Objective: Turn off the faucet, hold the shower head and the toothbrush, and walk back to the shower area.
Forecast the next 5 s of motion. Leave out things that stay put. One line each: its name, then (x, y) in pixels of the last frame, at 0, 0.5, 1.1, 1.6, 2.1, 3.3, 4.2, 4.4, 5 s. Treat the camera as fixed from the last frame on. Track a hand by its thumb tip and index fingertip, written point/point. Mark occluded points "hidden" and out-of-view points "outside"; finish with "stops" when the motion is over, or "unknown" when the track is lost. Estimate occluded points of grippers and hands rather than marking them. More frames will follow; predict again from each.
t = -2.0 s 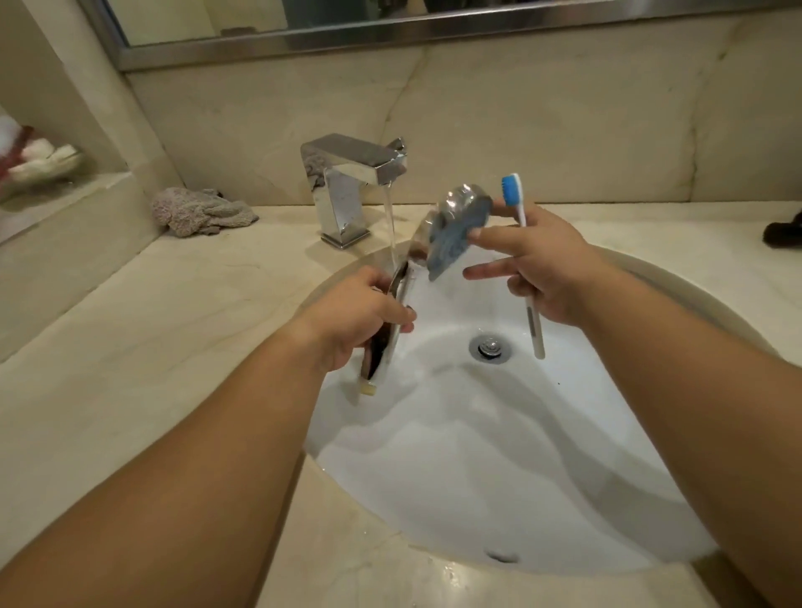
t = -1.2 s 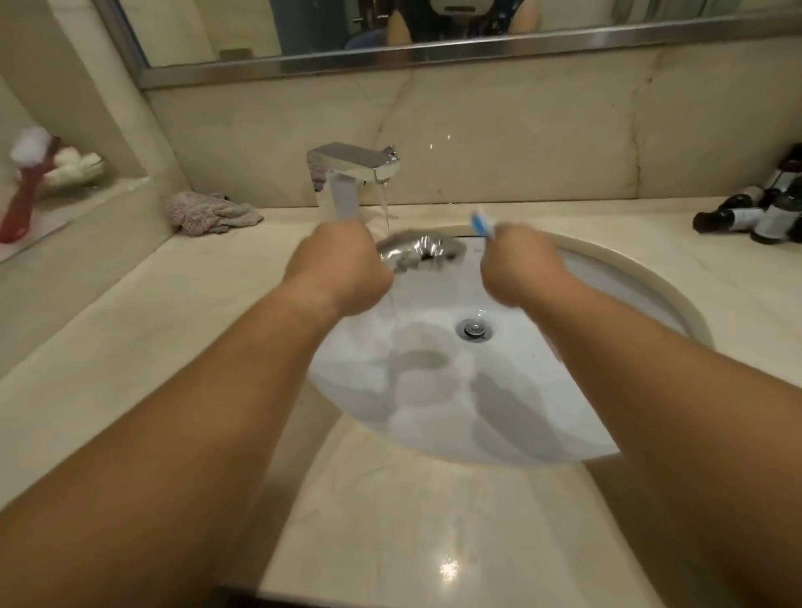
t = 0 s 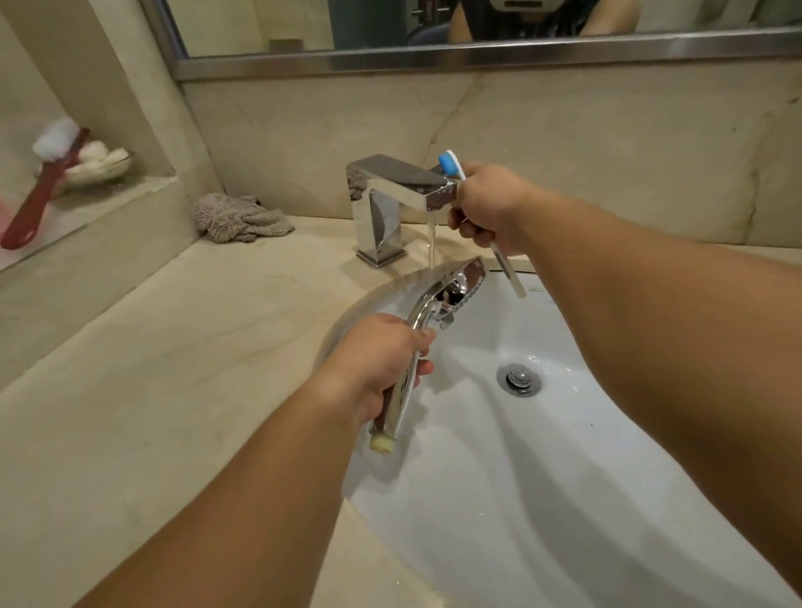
chrome handheld shower head: (426, 308) (444, 283) (474, 223) (513, 276) (525, 288) hidden hidden hidden hidden
white toothbrush with blue bristles: (485, 226) (571, 269) (653, 202) (694, 303) (748, 363) hidden hidden hidden hidden
left hand: (428, 336)/(426, 342) (443, 322)/(456, 309) (462, 284)/(476, 256) (492, 323)/(509, 302) (490, 326)/(495, 321) unknown
right hand: (469, 199)/(432, 198) (493, 186)/(499, 232) (563, 144)/(564, 156) (601, 232)/(594, 229) (637, 272)/(646, 289) unknown

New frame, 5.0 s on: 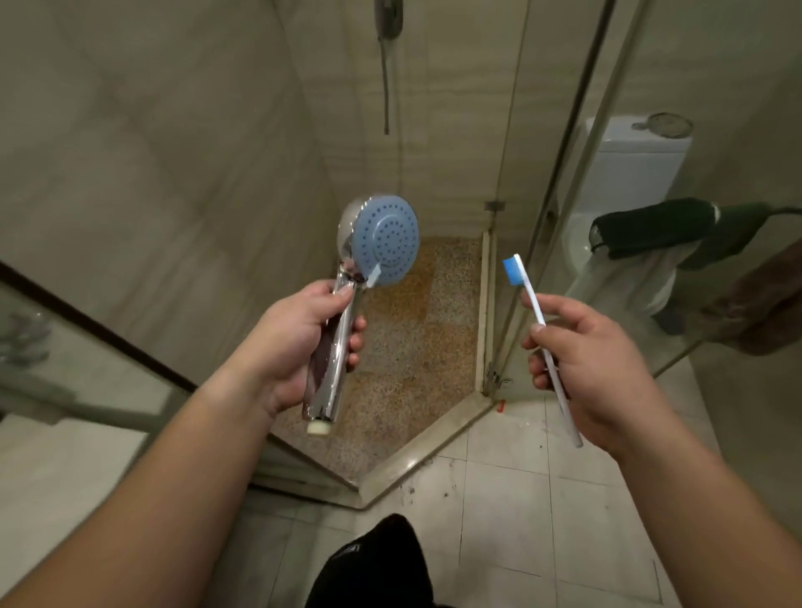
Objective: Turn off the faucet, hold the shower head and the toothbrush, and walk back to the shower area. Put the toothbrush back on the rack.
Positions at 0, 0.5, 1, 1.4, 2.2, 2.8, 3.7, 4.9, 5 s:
chrome handheld shower head: (351, 282) (338, 250) (321, 235) (303, 196) (277, 76) (248, 40) (247, 30) (287, 43) (282, 46)
white toothbrush with blue bristles: (546, 349) (502, 284) (471, 205) (436, 160) (376, 78) outside outside hidden hidden
metal shower hose: (385, 69) (385, 69) (385, 69) (385, 69) (385, 69) (385, 69) (385, 69) (405, 56) (407, 58)
left hand: (357, 291)/(365, 290) (340, 259)/(347, 257) (324, 240)/(330, 239) (305, 202)/(310, 201) (279, 77)/(281, 78) (250, 41)/(253, 43) (249, 31)/(253, 30) (289, 45)/(292, 46) (283, 47)/(287, 48)
right hand: (535, 329)/(519, 296) (494, 279)/(482, 254) (463, 201)/(454, 182) (429, 161)/(420, 149) (371, 85)/(368, 74) outside outside (385, 107)/(388, 114) (377, 109)/(381, 116)

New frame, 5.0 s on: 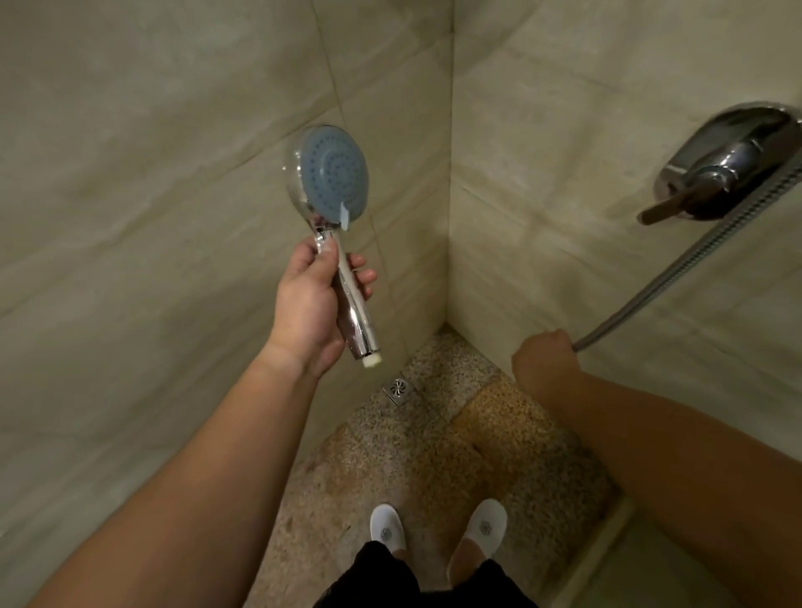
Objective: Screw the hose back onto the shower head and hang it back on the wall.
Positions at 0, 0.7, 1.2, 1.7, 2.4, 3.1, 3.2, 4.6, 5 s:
chrome handheld shower head: (328, 238) (254, 171) (210, 139) (236, 133) (248, 121) (257, 107) (256, 103) (258, 95) (255, 94)
metal shower hose: (695, 253) (721, 383) outside (765, 264) (764, 288) (762, 257) (768, 239) (775, 249) (775, 241)
left hand: (332, 242)/(343, 244) (261, 175)/(265, 166) (230, 148)/(230, 139) (261, 133)/(251, 124) (277, 124)/(265, 111) (283, 107)/(266, 92) (285, 105)/(266, 86) (288, 98)/(272, 80) (287, 98)/(268, 80)
right hand: (532, 360)/(535, 368) (441, 263)/(442, 256) (432, 232)/(427, 209) (424, 242)/(425, 218) (431, 231)/(438, 218) (408, 232)/(425, 208) (417, 223)/(419, 216) (428, 195)/(412, 227) (422, 209)/(423, 221)

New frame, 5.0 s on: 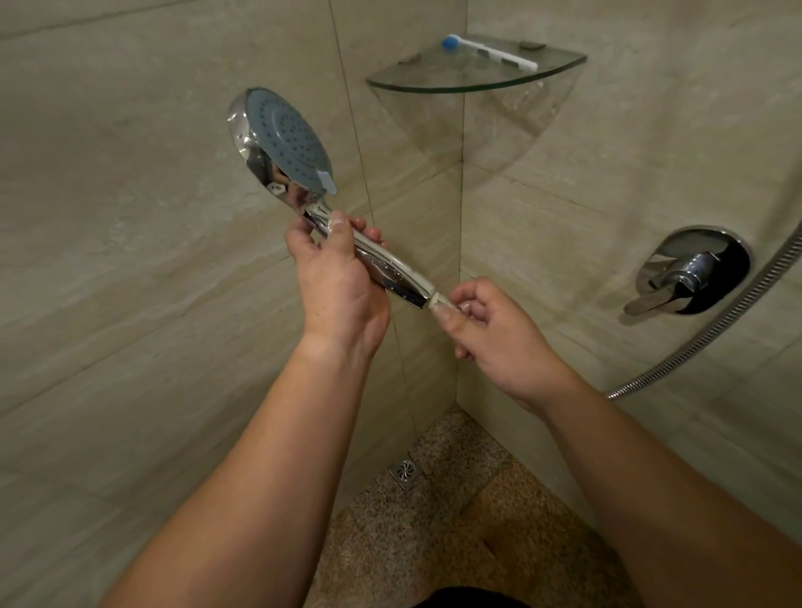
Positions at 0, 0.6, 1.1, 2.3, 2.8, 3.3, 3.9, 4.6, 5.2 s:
chrome handheld shower head: (321, 216) (327, 220) (328, 220) (352, 220) (407, 248) (381, 231) (390, 236) (405, 242) (404, 280)
metal shower hose: (708, 333) (702, 328) (708, 337) (724, 322) (667, 319) (754, 306) (758, 332) (731, 339) (745, 304)
chrome shower valve lever: (657, 298) (657, 298) (657, 298) (657, 298) (657, 298) (657, 298) (657, 298) (657, 298) (671, 288)
left hand: (343, 219)/(330, 207) (346, 225)/(333, 212) (349, 224)/(336, 211) (373, 226)/(372, 221) (422, 258)/(422, 251) (403, 234)/(406, 227) (409, 244)/(415, 234) (419, 250)/(419, 241) (440, 287)/(411, 279)
right hand: (439, 298)/(439, 307) (441, 299)/(440, 319) (437, 303)/(438, 320) (454, 309)/(446, 340) (480, 335)/(493, 314) (477, 321)/(488, 321) (476, 326)/(478, 345) (529, 301)/(510, 318) (636, 290)/(647, 283)

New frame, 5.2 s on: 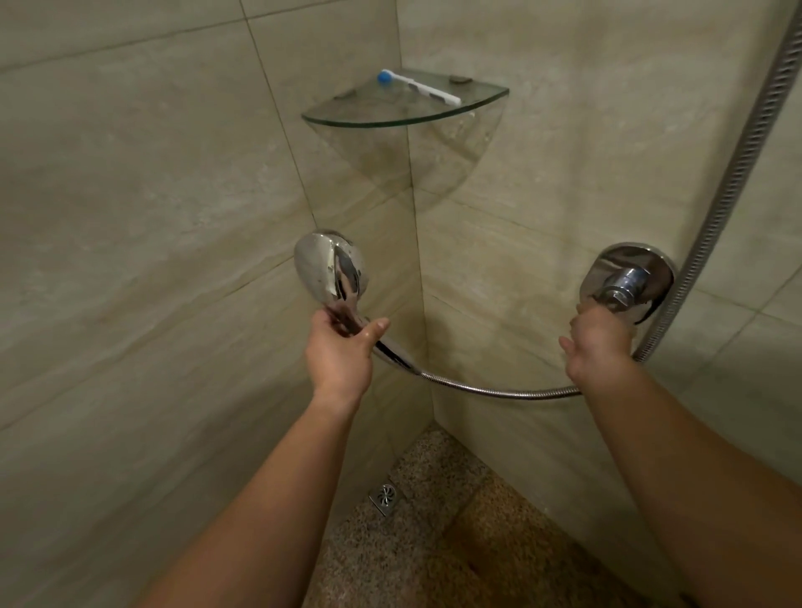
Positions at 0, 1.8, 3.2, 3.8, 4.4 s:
chrome handheld shower head: (347, 311) (347, 322) (356, 309) (391, 279) (441, 258)
metal shower hose: (664, 320) (682, 316) (650, 311) (627, 325) (645, 306)
chrome shower valve lever: (606, 303) (611, 305) (593, 313) stops
left hand: (384, 315)/(355, 309) (388, 319)/(359, 322) (395, 308)/(363, 318) (390, 296)/(403, 305) (337, 313)/(341, 311)
right hand: (576, 307)/(587, 299) (575, 314)/(573, 312) (398, 367)/(405, 325) (410, 332)/(421, 323) (457, 308)/(467, 304)

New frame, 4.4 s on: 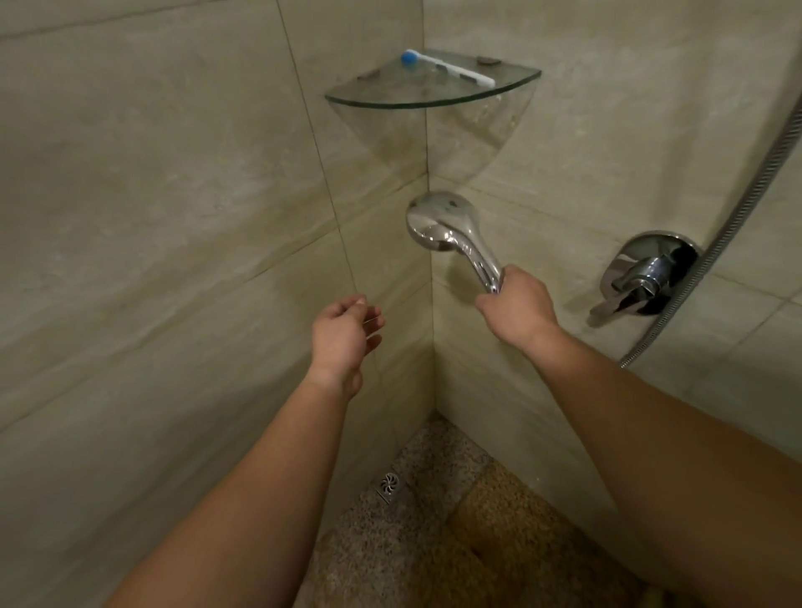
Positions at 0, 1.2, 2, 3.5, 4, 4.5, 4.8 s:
chrome handheld shower head: (469, 246) (476, 268) (500, 235) hidden outside hidden hidden
metal shower hose: (683, 295) (671, 287) (681, 259) (499, 75) outside outside outside
left hand: (362, 301)/(366, 299) (373, 287)/(377, 285) (381, 266)/(384, 259) outside outside unknown
right hand: (485, 296)/(495, 292) (490, 322)/(502, 319) (517, 304)/(531, 302) outside outside unknown

